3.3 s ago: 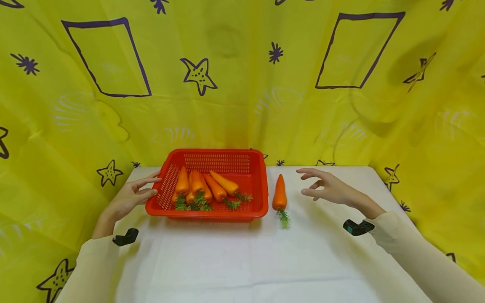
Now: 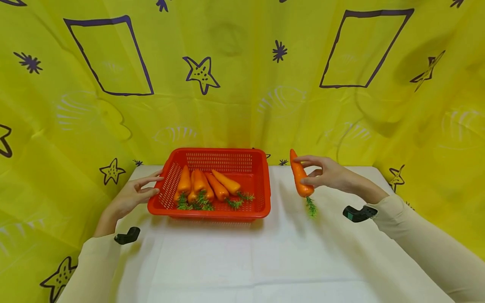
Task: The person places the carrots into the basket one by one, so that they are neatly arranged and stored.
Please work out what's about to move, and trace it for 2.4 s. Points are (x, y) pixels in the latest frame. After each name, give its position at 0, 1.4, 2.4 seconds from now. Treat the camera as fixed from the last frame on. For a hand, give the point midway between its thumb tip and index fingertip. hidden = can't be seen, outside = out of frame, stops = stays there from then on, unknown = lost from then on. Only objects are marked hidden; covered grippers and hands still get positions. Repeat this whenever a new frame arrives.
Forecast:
orange toy carrot with green leaves: (301, 178) (236, 167) (212, 180)
right hand: (302, 173) (233, 163) (208, 176)

